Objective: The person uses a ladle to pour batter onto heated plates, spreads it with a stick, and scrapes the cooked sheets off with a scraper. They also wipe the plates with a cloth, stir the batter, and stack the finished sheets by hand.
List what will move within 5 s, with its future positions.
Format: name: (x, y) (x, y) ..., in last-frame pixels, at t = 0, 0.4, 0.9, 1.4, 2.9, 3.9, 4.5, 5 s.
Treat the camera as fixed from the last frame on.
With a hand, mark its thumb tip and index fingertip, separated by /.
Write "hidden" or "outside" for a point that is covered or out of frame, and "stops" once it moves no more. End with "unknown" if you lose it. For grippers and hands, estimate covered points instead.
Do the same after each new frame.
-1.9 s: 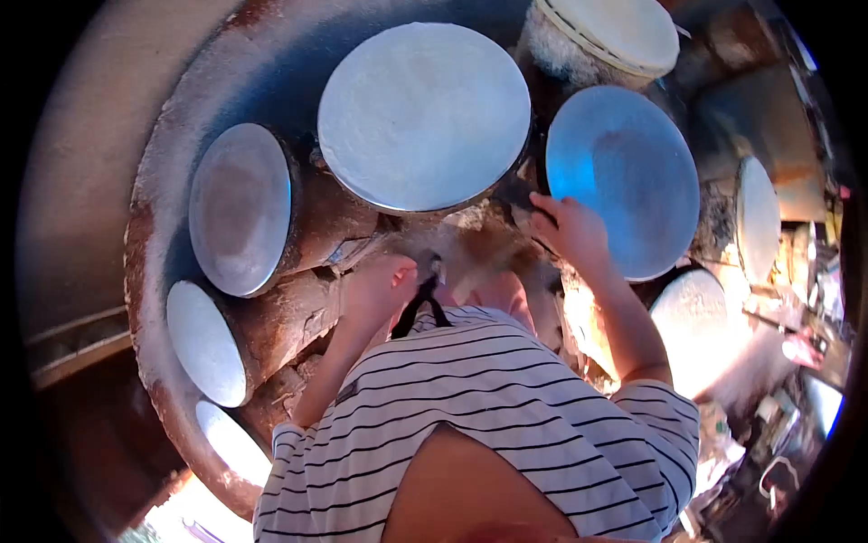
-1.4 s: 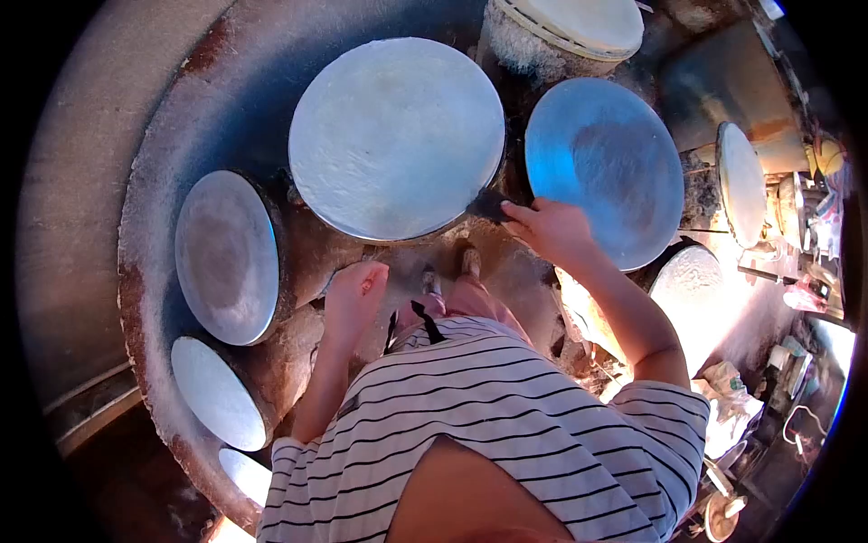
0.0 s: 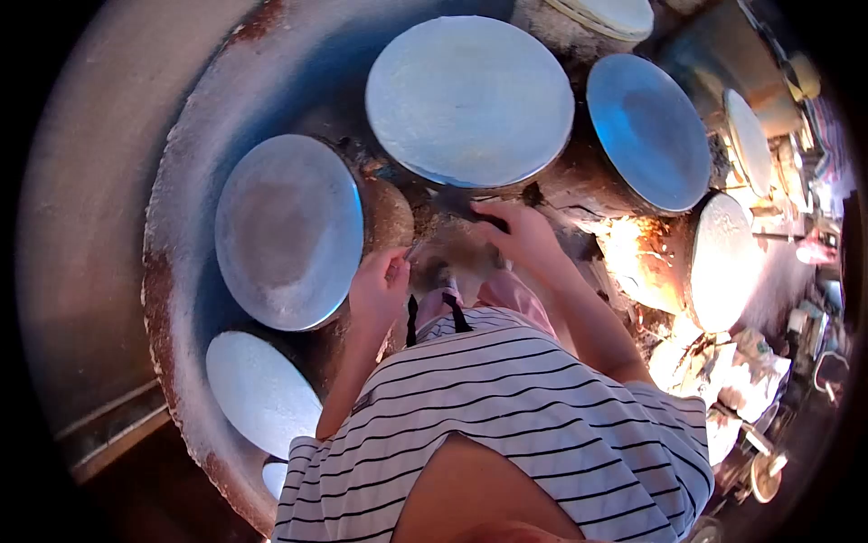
dark flat scraper: (486, 216) (558, 183) (527, 177) (546, 173) (557, 75) (526, 39) (533, 43) (521, 31)
round white cooked sheet: (469, 102) (469, 102) (474, 97) (472, 92) (490, 49) (457, 18) (449, 28) (458, 38)
left hand: (408, 262)/(404, 249) (513, 187)/(516, 160) (500, 177)/(504, 152) (490, 159)/(491, 150) (491, 7)/(485, 2) outside outside (411, 30)/(406, 26)
right hand: (484, 226)/(481, 205) (574, 211)/(573, 195) (543, 203)/(539, 174) (572, 216)/(563, 185) (572, 101)/(568, 94) (544, 60)/(539, 57) (544, 49)/(541, 48) (537, 42)/(532, 39)

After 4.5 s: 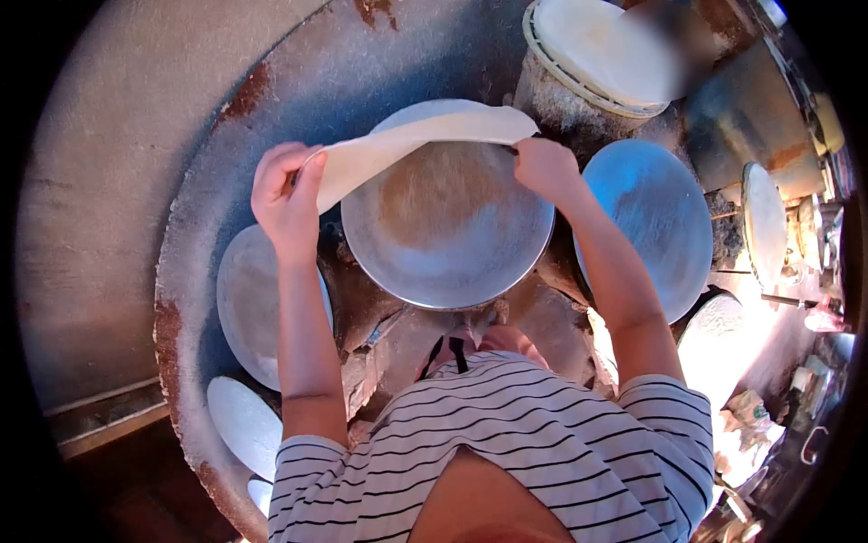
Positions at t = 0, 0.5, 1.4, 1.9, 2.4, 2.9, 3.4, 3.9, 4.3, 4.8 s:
dark flat scraper: (513, 147) (504, 127) (362, 179) (573, 110) (690, 198) (806, 308) (782, 285) (791, 277) (787, 279) (760, 339)
round white cooked sheet: (418, 133) (429, 143) (358, 93) (372, 96) (523, 105) (812, 240) (774, 233) (777, 235) (773, 234) (763, 243)
left hand: (320, 156)/(315, 154) (341, 192)/(333, 191) (265, 163)/(259, 161) (325, 33)/(315, 32) outside unknown
right hand: (524, 157)/(523, 150) (519, 144)/(517, 136) (383, 205)/(381, 192) (534, 144)/(555, 137) (657, 226)/(672, 226) (791, 290)/(793, 302) (771, 276)/(770, 281) (779, 277)/(780, 281) (775, 280)/(775, 284) (756, 332)/(758, 332)

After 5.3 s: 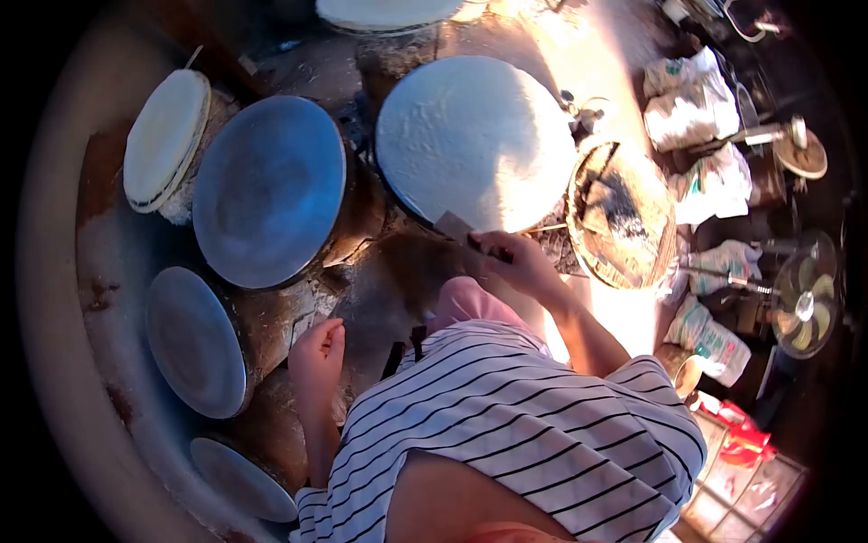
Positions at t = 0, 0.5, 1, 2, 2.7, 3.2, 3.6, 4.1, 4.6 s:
dark flat scraper: (458, 231) (598, 184) (592, 173) (534, 243) (626, 169) hidden hidden hidden hidden
dark wiping cloth: (625, 225) (625, 225) (625, 225) (625, 225) hidden hidden hidden hidden (616, 195)
left hand: (338, 329)/(337, 323) (493, 273)/(488, 266) (534, 266)/(527, 256) (435, 335)/(429, 326) (538, 273)/(525, 239) (502, 432)/(477, 438) (518, 506)/(508, 515) (450, 482)/(441, 478) (486, 381)/(480, 369)
right hand: (487, 262)/(477, 236) (611, 208)/(609, 193) (611, 187)/(604, 175) (554, 259)/(550, 245) (632, 201)/(637, 185) (495, 271)/(502, 258) (466, 476)/(469, 464) (477, 390)/(489, 379) (622, 228)/(622, 202)

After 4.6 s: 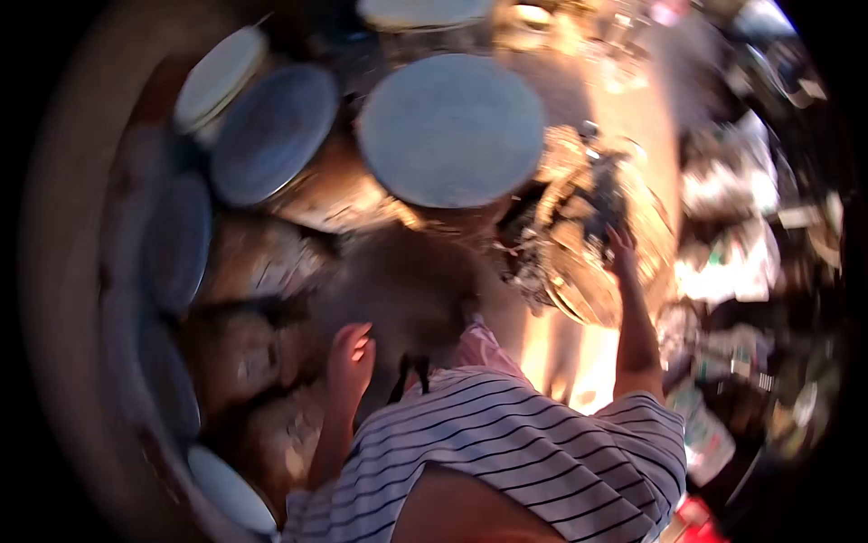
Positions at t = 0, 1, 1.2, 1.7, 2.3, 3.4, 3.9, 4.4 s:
dark wiping cloth: (610, 225) (261, 82) (198, 130) (221, 103) (231, 106) (160, 310) (140, 272) (153, 357)
left hand: (373, 342)/(371, 327) (234, 323)/(232, 313) (239, 314)/(235, 307) (231, 289)/(228, 282) (211, 268)/(207, 260) (210, 359)/(205, 357) (208, 340)/(203, 339) (234, 414)/(228, 412)
right hand: (606, 259)/(609, 228) (274, 80)/(277, 71) (217, 129)/(219, 125) (235, 99)/(238, 92) (255, 105)/(254, 98) (180, 304)/(176, 307) (160, 270)/(157, 272) (173, 337)/(165, 340)

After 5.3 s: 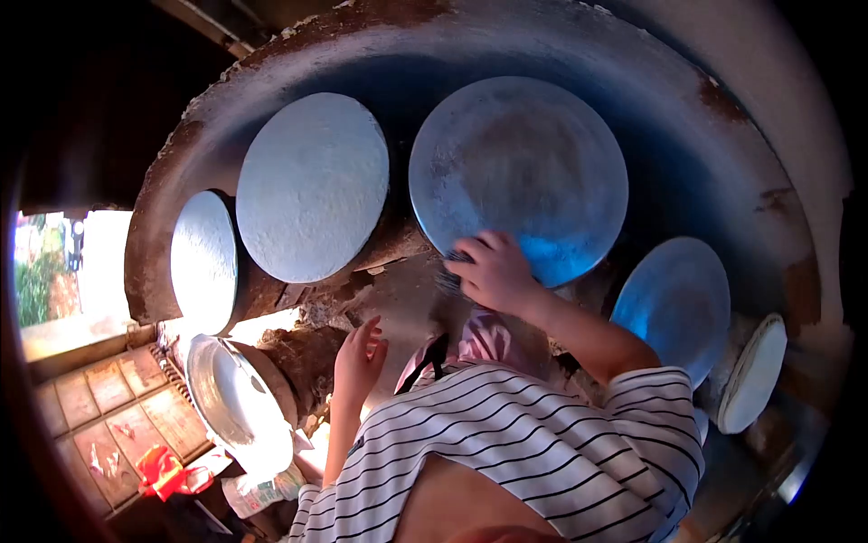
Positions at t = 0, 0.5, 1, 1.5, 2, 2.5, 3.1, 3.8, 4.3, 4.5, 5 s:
dark wiping cloth: (456, 269) (490, 463) outside hidden hidden hidden hidden hidden hidden hidden hidden
metal ladle: hidden hidden hidden (249, 493) (213, 422) (230, 392) (223, 437) (230, 409) (184, 461) (162, 492) (155, 490)
wooden spreading stick: hidden hidden hidden (283, 506) (253, 438) (186, 395) (202, 395) (226, 412) (195, 454) (173, 488) (161, 483)
left hand: (383, 345)/(378, 320) (405, 405)/(422, 392) (464, 505)/(479, 500) outside (238, 408)/(225, 404) (231, 354)/(248, 353) (251, 430)/(247, 424) (251, 395)/(253, 390) (203, 437)/(209, 452) (168, 473)/(179, 486) (163, 476)/(175, 489)
right hand: (466, 280)/(454, 268) (492, 471)/(499, 465) outside (450, 519)/(453, 503) (274, 436)/(287, 431) (206, 375)/(209, 371) (234, 373)/(236, 371) (261, 400)/(261, 396) (236, 448)/(236, 444) (198, 475)/(195, 466) (191, 466)/(182, 455)

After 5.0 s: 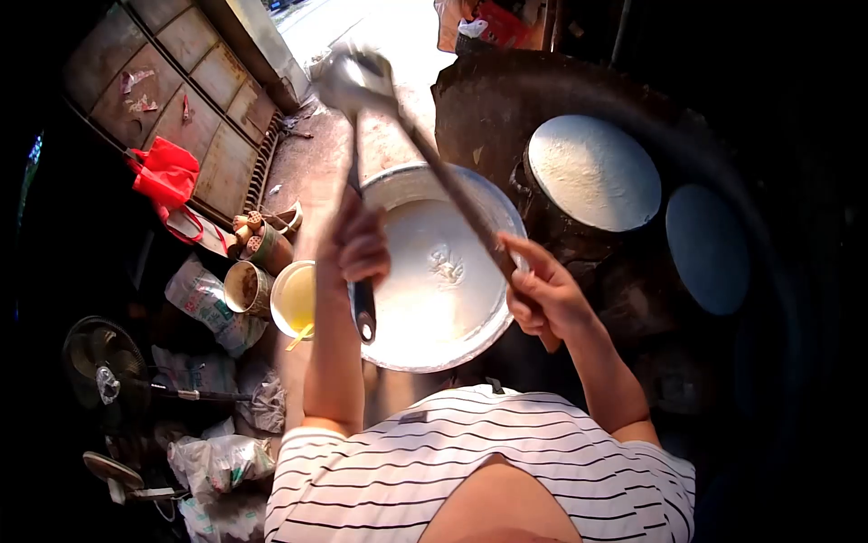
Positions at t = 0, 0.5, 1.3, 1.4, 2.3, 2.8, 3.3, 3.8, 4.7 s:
metal ladle: (355, 174) (446, 234) (812, 413) (804, 420) (798, 363) (799, 336) (801, 322) (799, 328) (816, 344)
wooden spreading stick: (464, 206) (516, 267) (766, 449) (767, 446) (789, 403) (793, 403) (790, 384) (791, 387) (795, 370)
left hand: (345, 190)/(340, 230) (432, 238)/(419, 254) (798, 388)/(794, 389) (788, 398)/(786, 400) (769, 356)/(781, 349) (770, 331)/(781, 321) (765, 311)/(780, 310) (771, 329)/(772, 311) (786, 353)/(787, 325)
right hand: (519, 273)/(496, 240) (538, 320)/(525, 301) (717, 458)/(724, 456) (724, 450)/(729, 449) (746, 414)/(755, 410) (753, 420)/(760, 418) (753, 400)/(761, 396) (756, 409)/(763, 400) (774, 388)/(775, 380)

